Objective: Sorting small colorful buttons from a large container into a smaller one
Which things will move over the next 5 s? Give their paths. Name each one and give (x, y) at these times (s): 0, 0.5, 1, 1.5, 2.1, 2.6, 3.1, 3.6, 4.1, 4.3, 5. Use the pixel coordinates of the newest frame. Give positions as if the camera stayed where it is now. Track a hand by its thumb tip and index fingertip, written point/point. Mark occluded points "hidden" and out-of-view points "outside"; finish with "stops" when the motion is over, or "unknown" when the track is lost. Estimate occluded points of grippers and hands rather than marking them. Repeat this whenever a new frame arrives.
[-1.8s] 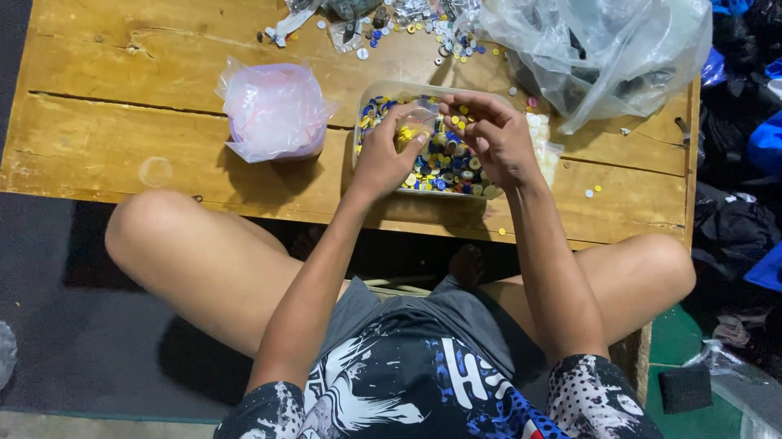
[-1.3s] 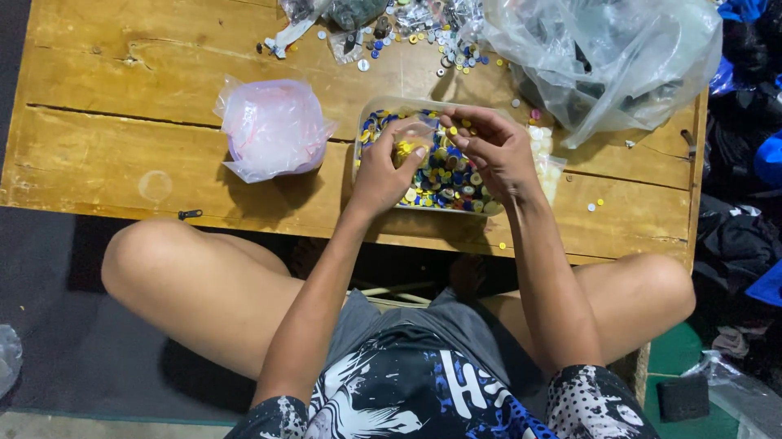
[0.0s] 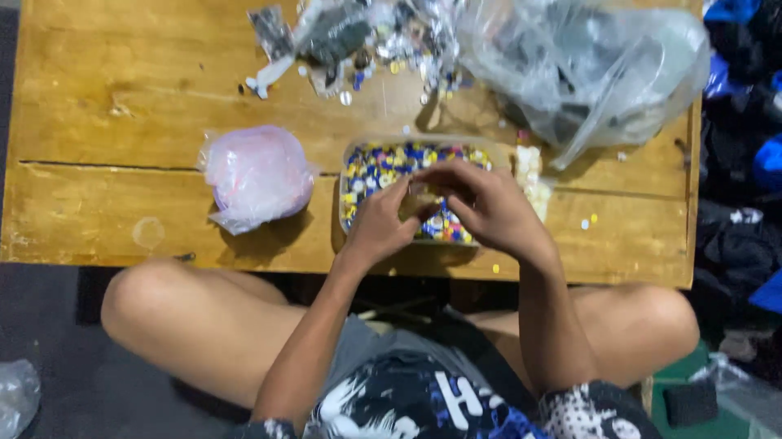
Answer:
small clear bag of yellow buttons: (417, 202) (394, 192) (355, 192) (342, 175) (344, 173) (348, 186) (322, 174) (323, 161) (325, 182) (318, 190) (365, 202)
left hand: (415, 216)/(423, 179) (407, 187)/(410, 174) (372, 178)/(367, 174) (358, 165)/(359, 161) (353, 156)/(356, 157) (351, 168)/(359, 169) (334, 161)/(338, 163) (327, 149)/(330, 147) (336, 171)/(339, 167) (328, 179)/(331, 176) (388, 192)/(383, 191)
right hand: (444, 194)/(419, 167) (429, 184)/(419, 165) (389, 200)/(382, 191) (429, 204)/(431, 195) (354, 188)/(363, 169) (387, 209)/(383, 192) (409, 204)/(420, 206) (370, 199)/(354, 163) (379, 204)/(372, 182) (410, 203)/(399, 193) (454, 205)/(439, 182)

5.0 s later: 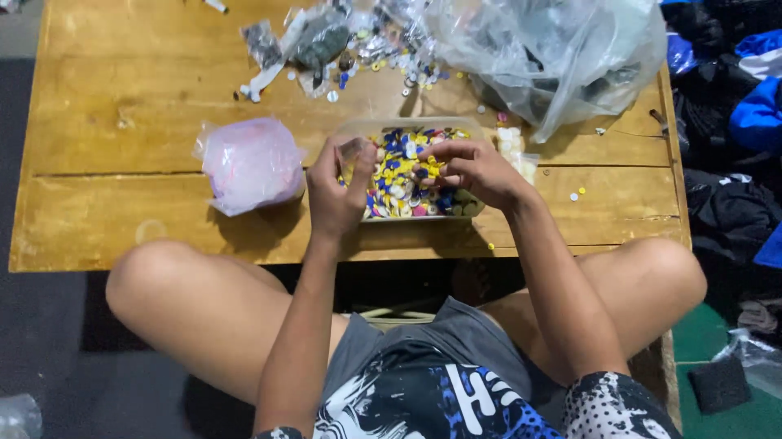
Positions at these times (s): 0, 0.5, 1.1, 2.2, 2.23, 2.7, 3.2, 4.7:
small clear bag of yellow buttons: (349, 160) (372, 175) (379, 172) (373, 152) (375, 164) (377, 152) (384, 158) (383, 163)
bunch of yellow buttons: (433, 169) (434, 173) (437, 171) (424, 148) (426, 157) (437, 142) (427, 155) (436, 150)
left hand: (370, 146)/(367, 150) (398, 160)/(387, 161) (409, 162)/(395, 165) (396, 143)/(387, 138) (397, 144)/(388, 140) (397, 138)/(388, 141) (408, 146)/(393, 152) (405, 147)/(387, 159)
right hand: (439, 173)/(423, 154) (431, 189)/(425, 173) (427, 179)/(422, 162) (422, 152)/(420, 136) (425, 151)/(422, 133) (436, 147)/(429, 126) (428, 141)/(423, 133) (434, 143)/(424, 123)

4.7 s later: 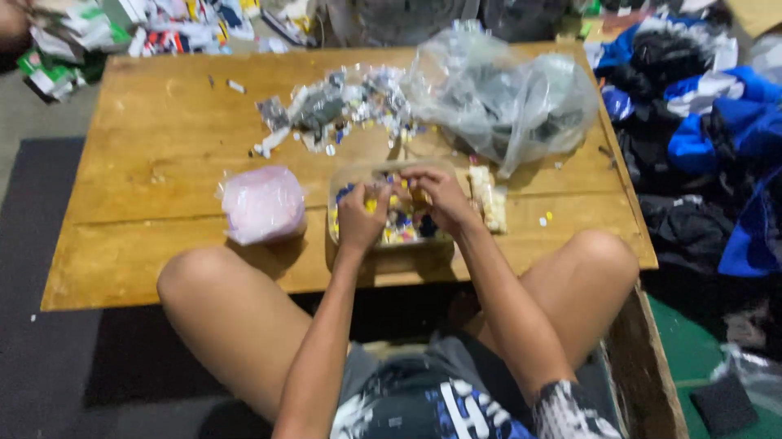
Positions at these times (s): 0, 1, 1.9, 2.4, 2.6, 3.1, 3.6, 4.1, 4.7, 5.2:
small clear bag of yellow buttons: (373, 200) (367, 197) (373, 194) (373, 196) (376, 198) (374, 197) (380, 203) (396, 206) (394, 204) (397, 198)
left hand: (390, 186)/(376, 198) (382, 185)/(375, 195) (391, 186)/(381, 192) (393, 187)/(383, 191) (396, 191)/(387, 193) (396, 191)/(386, 193) (400, 197)/(389, 198) (406, 212)/(398, 202) (405, 211)/(392, 207) (404, 211)/(394, 208)
right hand: (416, 183)/(406, 168) (412, 185)/(405, 170) (417, 184)/(409, 169) (417, 184)/(410, 172) (413, 187)/(407, 174) (407, 185)/(405, 172) (418, 179)/(411, 163) (416, 169)/(410, 164) (411, 186)/(387, 166) (403, 171)/(387, 146)

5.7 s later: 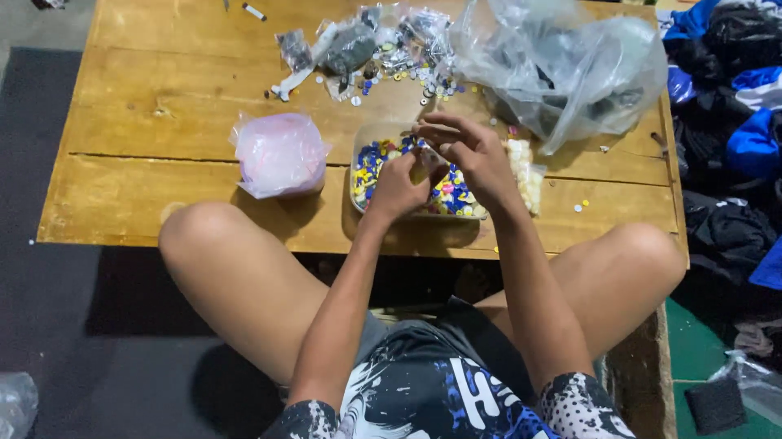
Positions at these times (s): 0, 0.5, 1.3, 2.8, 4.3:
small clear bag of yellow buttons: (425, 165) (423, 166) (411, 160) (371, 149) (360, 149)
left hand: (432, 177)/(421, 173) (443, 173)/(435, 153) (437, 154)/(414, 124) (386, 138)/(386, 130) (374, 134)/(370, 127)
right hand: (442, 150)/(423, 115) (454, 138)/(443, 103) (485, 153)/(478, 137) (457, 163)/(438, 145) (383, 181)/(384, 168)

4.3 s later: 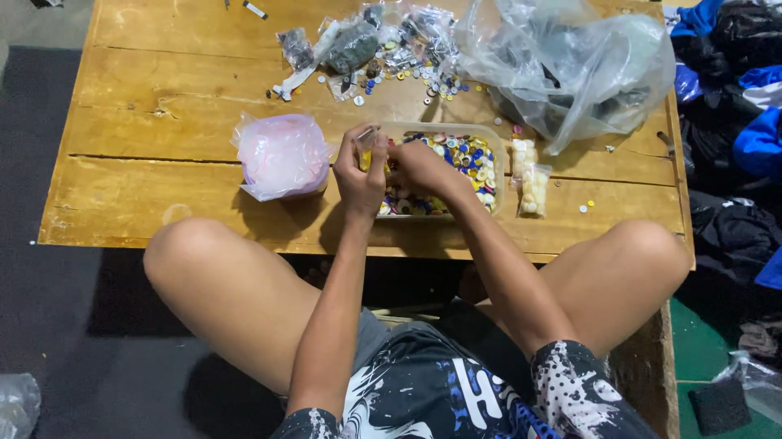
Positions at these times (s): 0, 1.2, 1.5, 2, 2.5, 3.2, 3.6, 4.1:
small clear bag of yellow buttons: (367, 149) (380, 156) (382, 159) (385, 157) (384, 158) (415, 174) (420, 177) (420, 179)
left hand: (381, 134)/(376, 126) (401, 145)/(393, 136) (402, 146)/(397, 139) (406, 148)/(399, 140) (405, 145)/(398, 137) (432, 178)/(426, 163) (434, 179)/(431, 165) (439, 190)/(430, 171)
right hand: (388, 180)/(389, 166) (452, 163)/(443, 146) (441, 162)/(436, 148) (451, 164)/(451, 155) (451, 173)/(456, 155) (453, 178)/(455, 154) (449, 162)/(448, 147) (454, 162)/(436, 153)

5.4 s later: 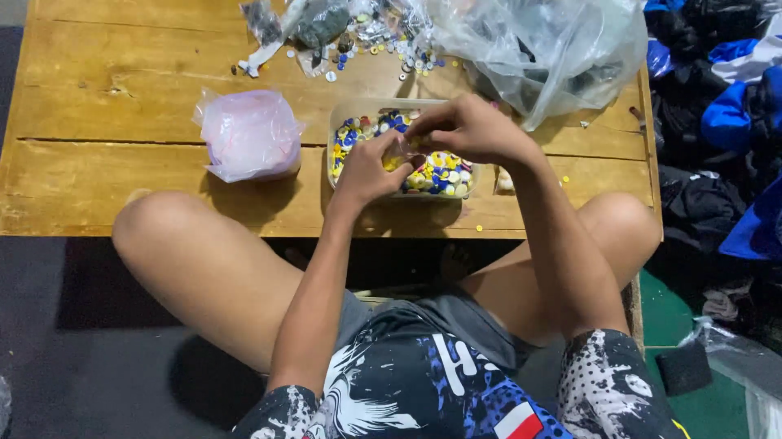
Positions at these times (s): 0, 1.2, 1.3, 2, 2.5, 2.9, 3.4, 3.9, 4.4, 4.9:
small clear bag of yellow buttons: (396, 156) (396, 154) (398, 155) (401, 156) (399, 156) (401, 150) (394, 140) (362, 133) stops
left hand: (409, 170)/(403, 151) (417, 165)/(405, 151) (419, 165)/(406, 151) (414, 170)/(405, 154) (417, 167)/(410, 151) (410, 168)/(402, 152) (418, 148)/(401, 147) (383, 121)/(377, 120) (379, 122)/(370, 119) (379, 124)/(370, 124)
right hand: (419, 146)/(403, 138) (427, 128)/(410, 123) (424, 136)/(407, 129) (413, 154)/(405, 137) (421, 141)/(403, 130) (428, 129)/(405, 120) (427, 112)/(406, 93) (444, 145)/(438, 125) (382, 156)/(377, 138) (406, 138)/(401, 129)

